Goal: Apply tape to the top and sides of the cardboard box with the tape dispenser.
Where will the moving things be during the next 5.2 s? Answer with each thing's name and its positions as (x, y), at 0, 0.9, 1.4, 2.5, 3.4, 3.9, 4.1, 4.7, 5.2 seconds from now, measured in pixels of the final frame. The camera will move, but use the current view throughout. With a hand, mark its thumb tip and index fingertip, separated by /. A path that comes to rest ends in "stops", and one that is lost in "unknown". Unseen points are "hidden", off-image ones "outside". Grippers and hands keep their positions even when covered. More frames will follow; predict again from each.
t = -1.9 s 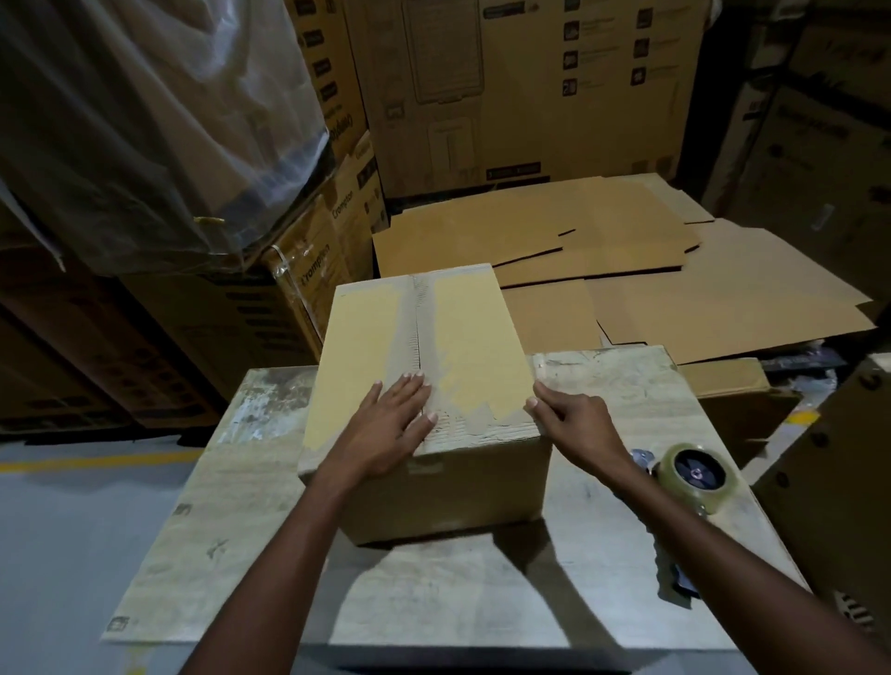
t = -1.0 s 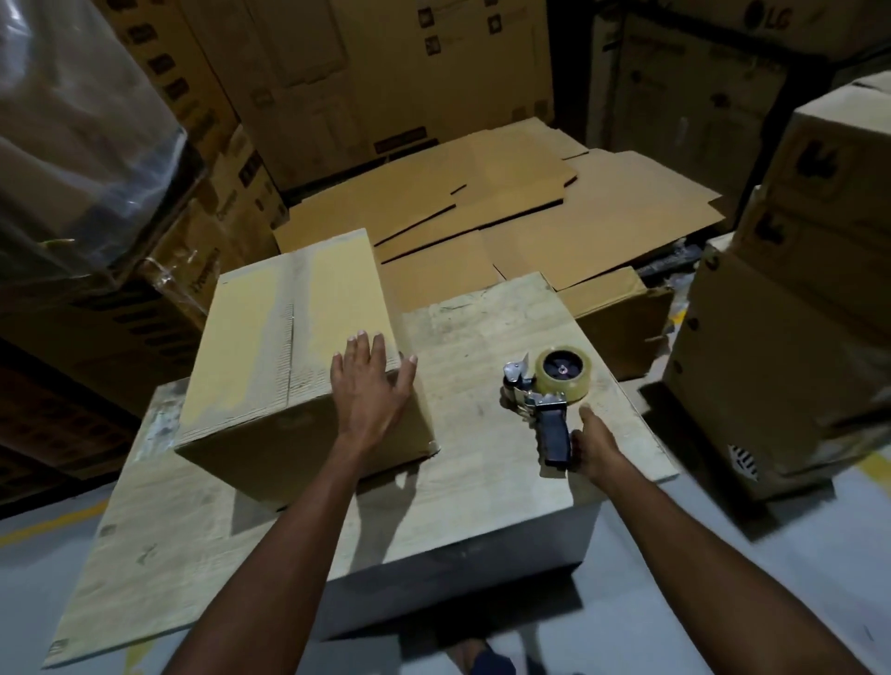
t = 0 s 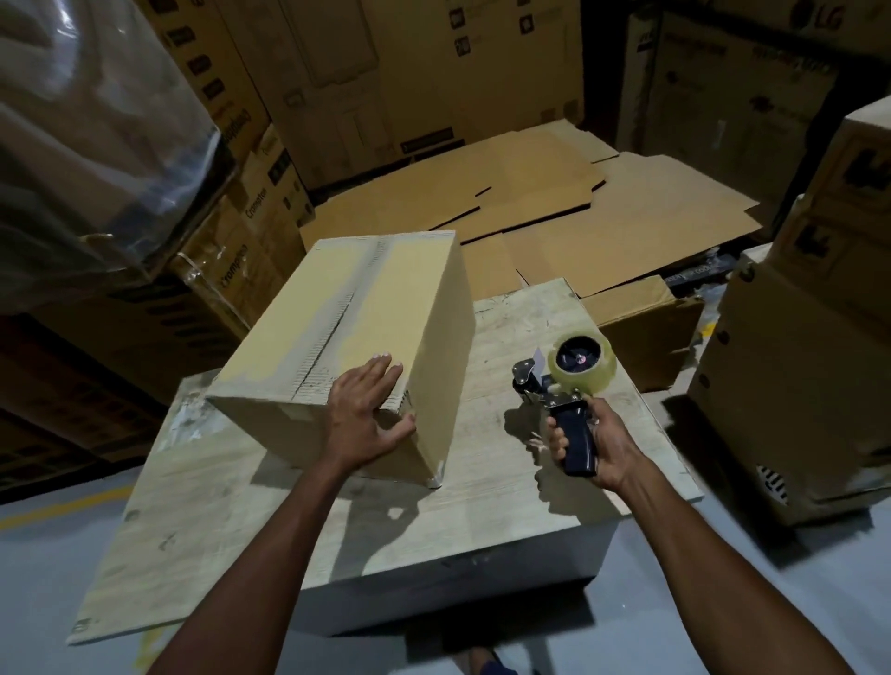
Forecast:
cardboard box: (359, 351) (312, 377) stops
tape dispenser with clear tape roll: (568, 394) (372, 312) (270, 306) (258, 281) (251, 284) (240, 314) (234, 321) (235, 354) (238, 356)
left hand: (413, 411)/(398, 366) (282, 367)/(292, 388) (248, 378)/(232, 334) (241, 330)/(254, 338) (245, 342)/(244, 343) (215, 368)/(229, 342) (202, 362)/(199, 343) (194, 377)/(179, 363) (207, 377)/(195, 365)
right hand: (573, 396)/(546, 423) (383, 307)/(380, 365) (276, 302)/(278, 354) (262, 273)/(285, 333) (252, 277)/(281, 339) (245, 304)/(270, 362) (237, 313)/(268, 368) (244, 350)/(273, 397) (249, 354)/(277, 400)

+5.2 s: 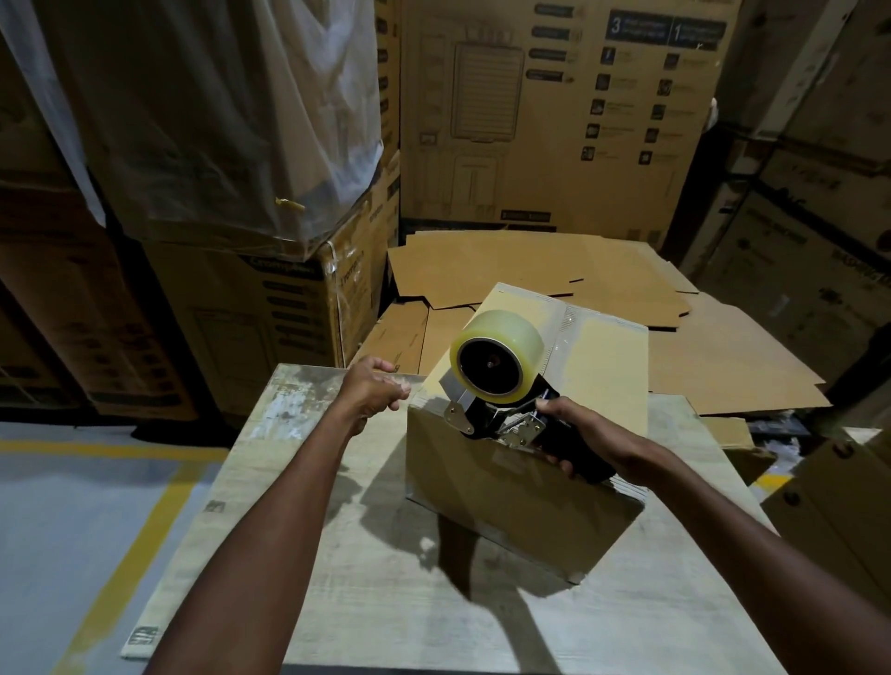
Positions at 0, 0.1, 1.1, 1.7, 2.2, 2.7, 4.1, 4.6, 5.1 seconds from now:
cardboard box: (529, 429) (529, 429) (529, 429) (537, 435) (533, 432) (535, 434) (548, 428) (546, 429) (543, 422)
tape dispenser with clear tape roll: (512, 395) (511, 396) (507, 398) (503, 400) (560, 420) (565, 427) (652, 465) (697, 489) (762, 549)
left hand: (405, 392)/(391, 374) (406, 395)/(392, 378) (411, 432)/(423, 385) (413, 452)/(430, 396) (408, 447)/(430, 395) (443, 456)/(457, 401) (539, 504)/(539, 433) (541, 500)/(541, 437) (577, 495)/(537, 443)
right hand: (538, 399)/(550, 457) (538, 399)/(550, 453) (533, 403)/(544, 455) (530, 402)/(545, 456) (594, 425)/(604, 479) (601, 440)/(602, 486) (700, 479)/(700, 529) (757, 508)/(742, 555) (830, 574)/(796, 619)

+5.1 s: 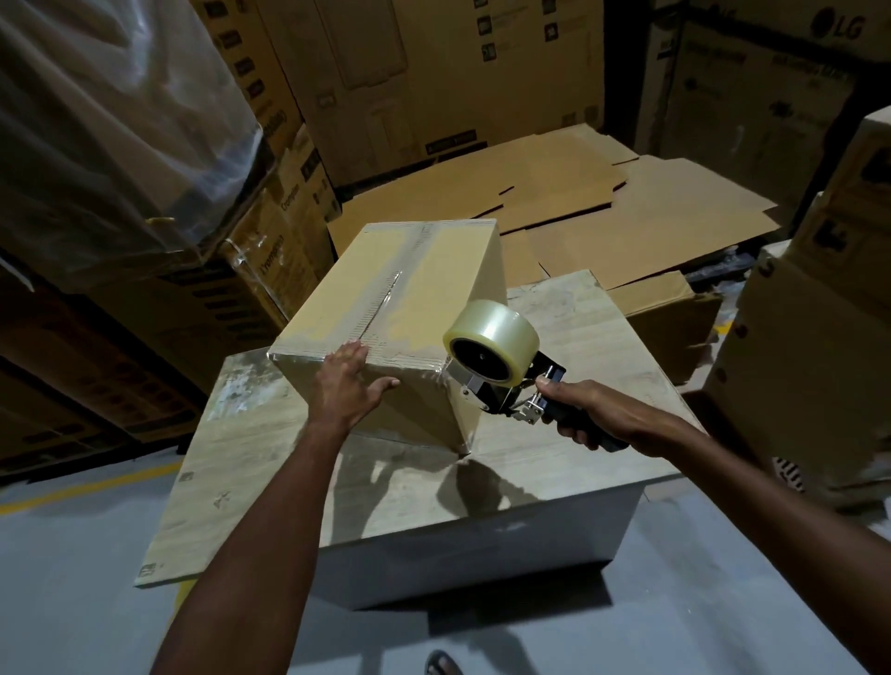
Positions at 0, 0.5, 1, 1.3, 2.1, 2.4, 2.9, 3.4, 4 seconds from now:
cardboard box: (393, 334) (402, 317) (396, 309) stops
tape dispenser with clear tape roll: (512, 376) (519, 361) (545, 360) (584, 379) (592, 398) stops
left hand: (397, 381)/(363, 352) (423, 359)/(384, 337) (427, 344)/(383, 327) (428, 344)/(385, 325) (411, 351)/(385, 319) (405, 356)/(385, 316) (415, 316)/(420, 311) (425, 326)/(432, 320) (429, 328)/(432, 324)
right hand: (538, 376)/(548, 421) (539, 358)/(542, 410) (559, 351)/(544, 399) (597, 376)/(570, 408) (610, 409)/(598, 434) (553, 361)/(552, 357) (483, 333)/(487, 307) (469, 369)/(478, 326) (460, 333)/(465, 296)

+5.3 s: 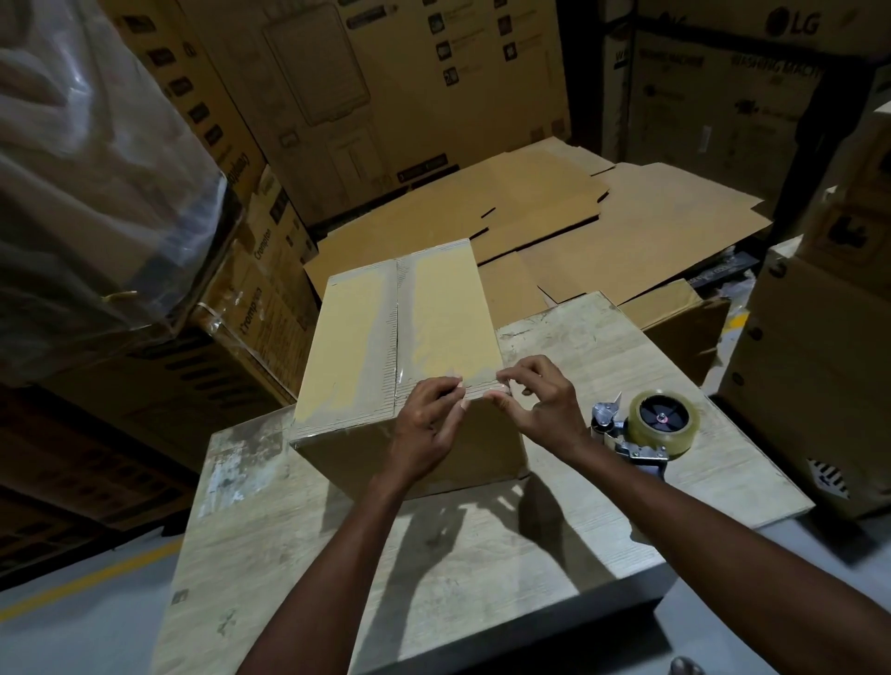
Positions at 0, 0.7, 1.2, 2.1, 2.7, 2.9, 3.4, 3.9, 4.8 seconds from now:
left hand: (463, 401)/(465, 387) (452, 409)/(451, 387) (405, 411)/(403, 398) (367, 417)/(377, 398) (357, 431)/(365, 404) (348, 439)/(362, 405) (338, 431)/(332, 411) (326, 434)/(285, 416) (296, 444)/(289, 434)
right hand: (491, 392)/(501, 376) (509, 395)/(513, 374) (438, 408)/(434, 400) (423, 410)/(420, 396) (390, 415)/(387, 404) (404, 418)/(388, 401) (393, 419)/(390, 401) (349, 429)/(351, 413) (385, 426)/(373, 406)

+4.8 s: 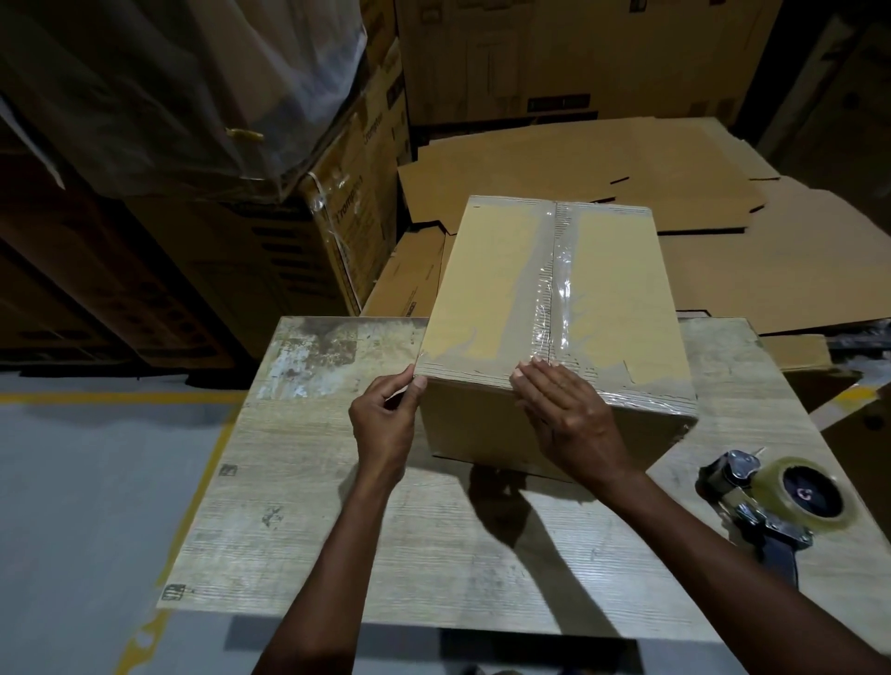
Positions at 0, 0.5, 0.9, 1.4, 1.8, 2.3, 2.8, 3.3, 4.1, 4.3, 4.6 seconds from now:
cardboard box: (554, 337) (554, 337) (554, 337) (554, 337) (554, 337) (555, 348) (522, 353) (498, 351) (486, 343) (479, 341) (478, 355)
left hand: (420, 379)/(412, 365) (425, 388)/(415, 374) (449, 417)/(444, 401) (419, 403)/(445, 361) (414, 403)/(445, 362) (497, 407)/(487, 369) (610, 464)/(562, 401) (492, 448)/(474, 402) (412, 439)/(413, 388) (374, 427)/(359, 362) (483, 424)/(448, 357)
right hand: (528, 399)/(522, 372) (528, 396)/(520, 372) (528, 400)/(519, 372) (527, 404)/(507, 376) (625, 415)/(614, 386) (706, 374)/(707, 350) (624, 413)/(618, 388) (603, 404)/(607, 348) (597, 365)/(599, 299) (602, 394)/(600, 332) (618, 433)/(603, 376)

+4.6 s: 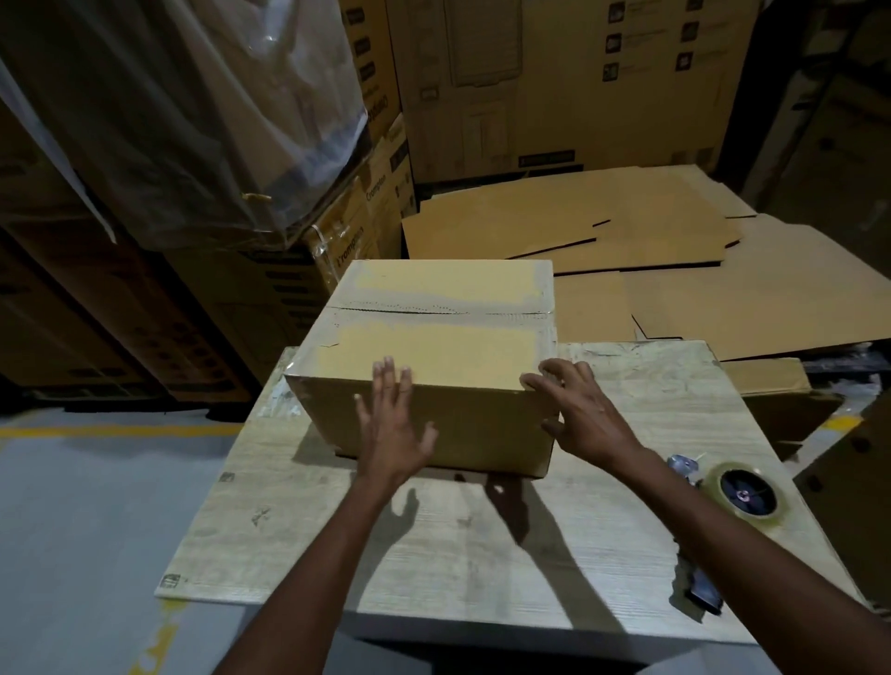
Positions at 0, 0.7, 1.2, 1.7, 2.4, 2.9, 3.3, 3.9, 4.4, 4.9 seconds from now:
cardboard box: (432, 366) (430, 366) (441, 378) (439, 382) (457, 398) (473, 404) (476, 396) stops
tape dispenser with clear tape roll: (720, 516) (720, 516) (720, 516) (720, 516) (720, 516) (720, 516) (720, 516) (720, 516) (720, 520) (765, 519)
left hand: (432, 423)/(400, 365) (561, 415)/(515, 382) (430, 440)/(418, 406) (435, 377)/(370, 369) (421, 398)/(382, 360) (431, 398)/(398, 359) (461, 388)/(434, 376) (626, 426)/(569, 379) (626, 431)/(568, 378) (623, 445)/(568, 385)
right hand: (545, 429)/(528, 379) (607, 420)/(590, 359) (540, 334)/(547, 305) (516, 329)/(538, 316) (513, 373)/(526, 342) (529, 390)/(548, 356) (602, 386)/(610, 374) (750, 535)/(736, 561) (724, 526)/(678, 527) (758, 520)/(718, 532)

